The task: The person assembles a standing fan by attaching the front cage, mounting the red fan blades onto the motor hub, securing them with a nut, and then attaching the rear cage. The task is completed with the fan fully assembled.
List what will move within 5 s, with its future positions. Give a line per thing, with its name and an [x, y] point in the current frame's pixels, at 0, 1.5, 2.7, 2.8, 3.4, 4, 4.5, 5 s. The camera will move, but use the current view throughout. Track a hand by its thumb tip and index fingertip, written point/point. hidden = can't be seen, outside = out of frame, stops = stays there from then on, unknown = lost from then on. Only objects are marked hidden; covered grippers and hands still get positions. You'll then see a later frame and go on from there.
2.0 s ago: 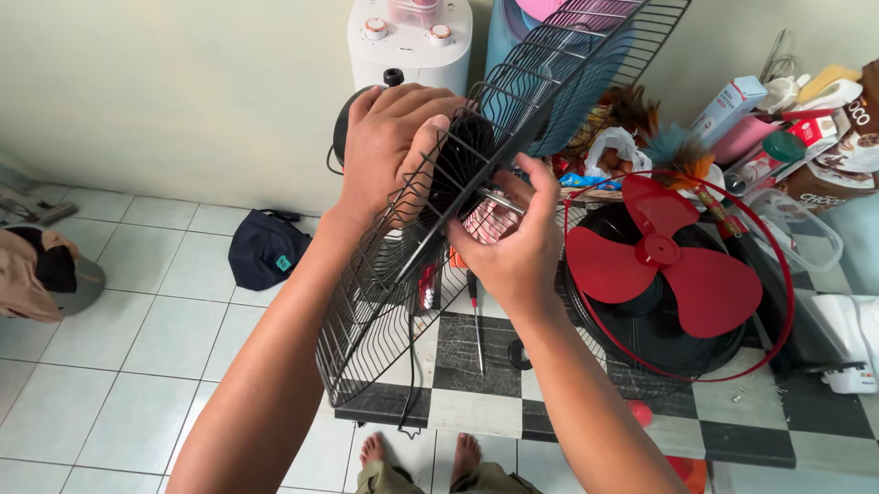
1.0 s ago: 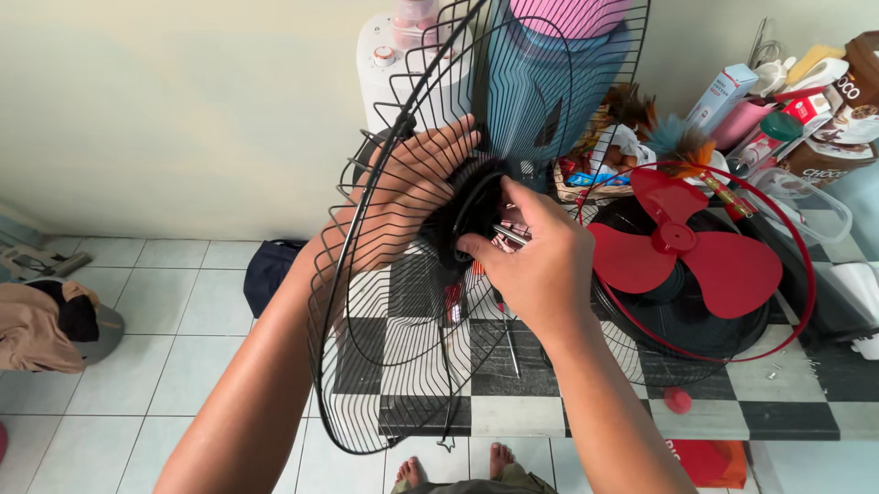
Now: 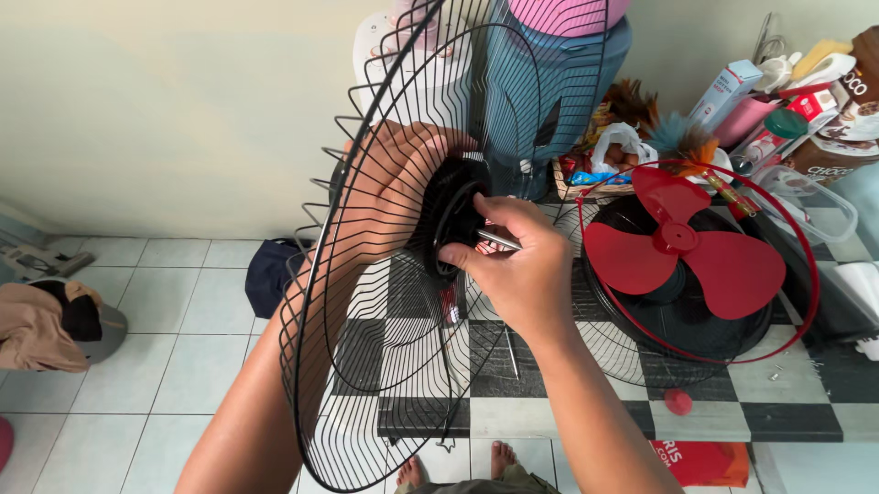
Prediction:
black wire fan cage: [439, 220] [457, 220] [403, 257] [402, 257] [380, 292] [383, 296] [379, 299] [372, 299]
black fan motor with red-panelled neck: [433, 213] [439, 208] [437, 304] [434, 308] [418, 341] [416, 345] [412, 342] [414, 337]
left hand: [435, 140]/[462, 142] [490, 353]/[487, 323] [406, 303]/[399, 263] [403, 299]/[395, 259] [386, 322]/[377, 282] [387, 313]/[377, 286] [388, 301]/[379, 284] [388, 297]/[367, 283]
right hand: [444, 249]/[477, 198] [471, 230]/[497, 209] [417, 258]/[430, 239] [413, 260]/[426, 242] [381, 291]/[389, 277] [382, 295]/[390, 283] [388, 295]/[389, 276] [585, 268]/[582, 266]

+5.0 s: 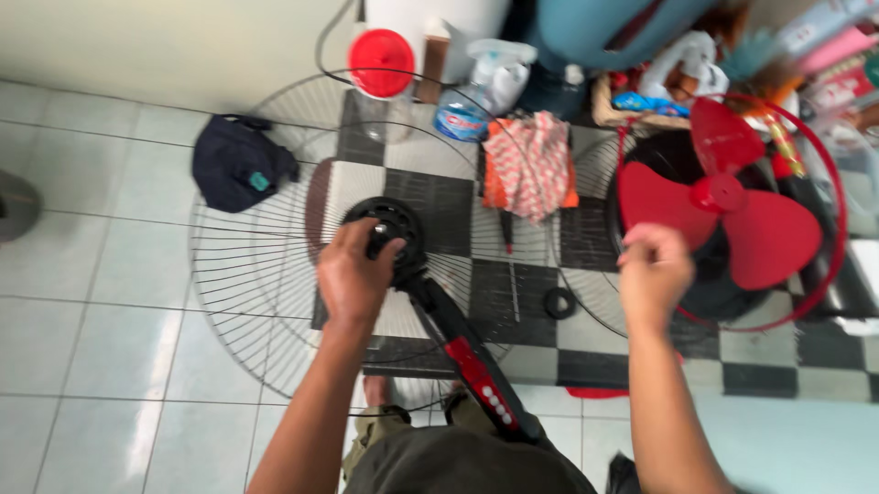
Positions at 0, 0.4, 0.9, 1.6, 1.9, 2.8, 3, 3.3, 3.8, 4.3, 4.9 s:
black plastic lock nut: [559, 303] [554, 299] [546, 223] [367, 226] [372, 225] [375, 232] [374, 228] stops
left hand: [397, 241]/[372, 221] [391, 247]/[371, 225] [392, 247]/[371, 226] [388, 249]/[372, 227] [384, 247]/[359, 221] [393, 261]/[353, 214] [394, 259]/[352, 212] [393, 262]/[353, 214] [393, 263]/[339, 207] [390, 262]/[349, 206] [395, 262]/[340, 207]
right hand: [635, 237]/[632, 234] [543, 311]/[564, 284] [528, 239]/[550, 193] [389, 246]/[367, 196] [388, 243]/[373, 197] [398, 248]/[371, 205] [393, 251]/[372, 205] [388, 248]/[380, 205] [383, 249]/[385, 204] [381, 250]/[373, 203] [386, 248]/[376, 199]

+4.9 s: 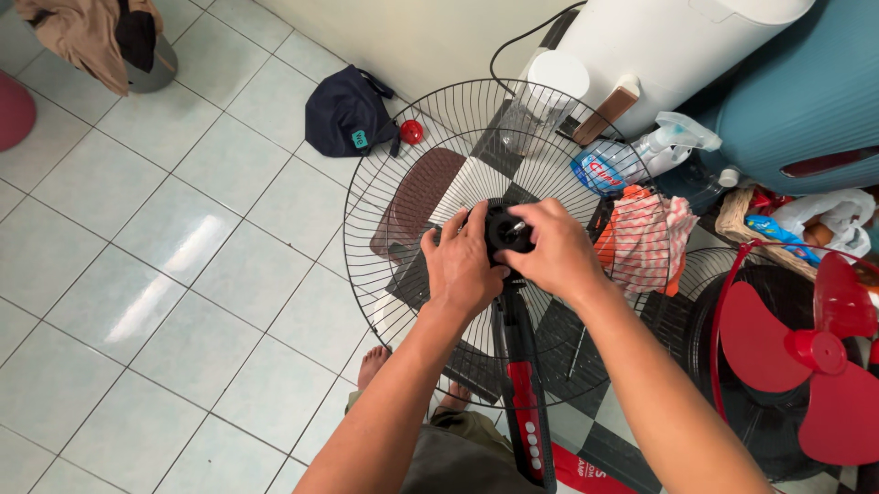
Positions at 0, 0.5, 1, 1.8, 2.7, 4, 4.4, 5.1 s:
right hand: [501, 258]/[512, 211] [504, 257]/[519, 214] [509, 256]/[512, 210] [491, 250]/[531, 223] [517, 256]/[506, 210] [504, 260]/[507, 202] [521, 256]/[503, 211] [514, 264]/[504, 213]

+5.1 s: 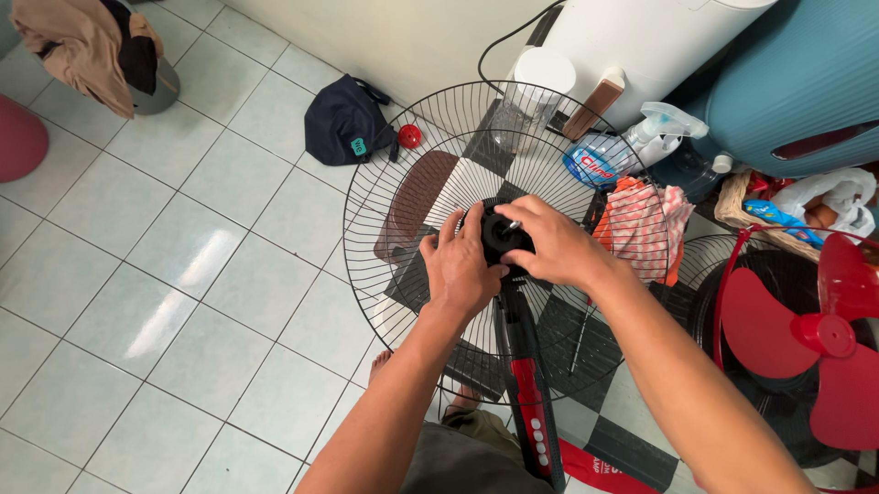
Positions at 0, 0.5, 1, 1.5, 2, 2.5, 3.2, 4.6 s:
right hand: [510, 260]/[498, 211] [515, 259]/[506, 212] [498, 259]/[511, 206] [504, 257]/[505, 203] [517, 258]/[496, 216] [517, 254]/[502, 205] [497, 258]/[518, 209] [514, 256]/[524, 212]

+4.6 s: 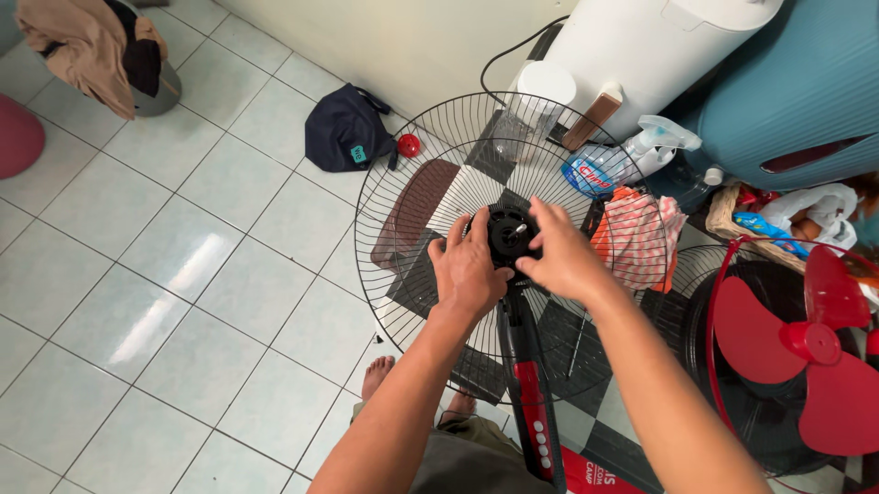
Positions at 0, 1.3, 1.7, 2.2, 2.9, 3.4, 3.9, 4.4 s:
left hand: [506, 277]/[477, 209] [494, 271]/[479, 209] [496, 270]/[479, 207] [499, 272]/[478, 209] [493, 272]/[476, 210] [504, 276]/[476, 213] [488, 273]/[472, 212] [513, 289]/[480, 209]
right hand: [511, 260]/[522, 218] [492, 247]/[526, 222] [492, 249]/[531, 232] [494, 253]/[525, 222] [489, 249]/[526, 231] [495, 259]/[519, 227] [480, 244]/[523, 237] [512, 264]/[515, 215]

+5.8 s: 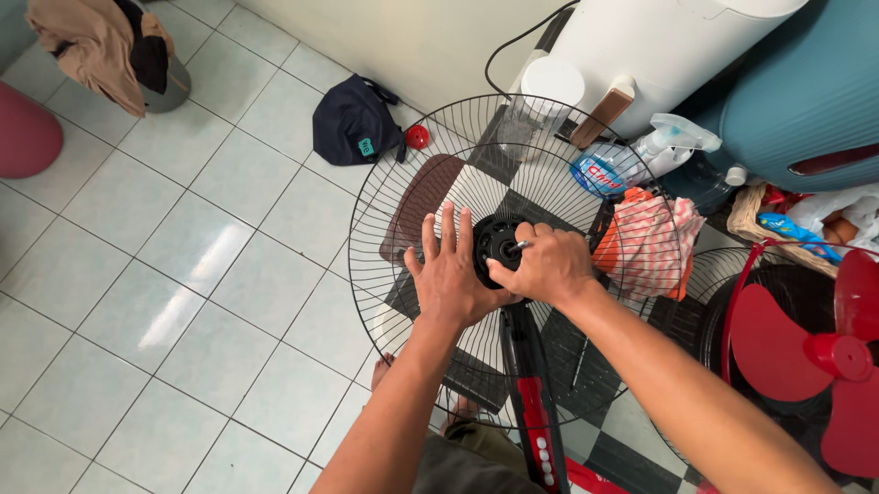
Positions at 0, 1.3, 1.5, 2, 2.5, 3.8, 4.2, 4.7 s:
black wire fan cage: [511, 257] [499, 251] [502, 252] [503, 251] [504, 260] [496, 259] [491, 256] [494, 250]
left hand: [516, 299]/[460, 210] [364, 275]/[387, 273] [364, 274]/[385, 271] [355, 278]/[383, 274] [352, 281]/[378, 279] [508, 342]/[503, 319] [529, 340]/[515, 331] [526, 340]/[509, 325]
right hand: [493, 264]/[526, 242] [490, 261]/[524, 235] [488, 259]/[524, 239] [526, 248]/[558, 237] [651, 258]/[673, 213] [494, 278]/[519, 235] [483, 271]/[516, 245] [483, 259]/[517, 238]

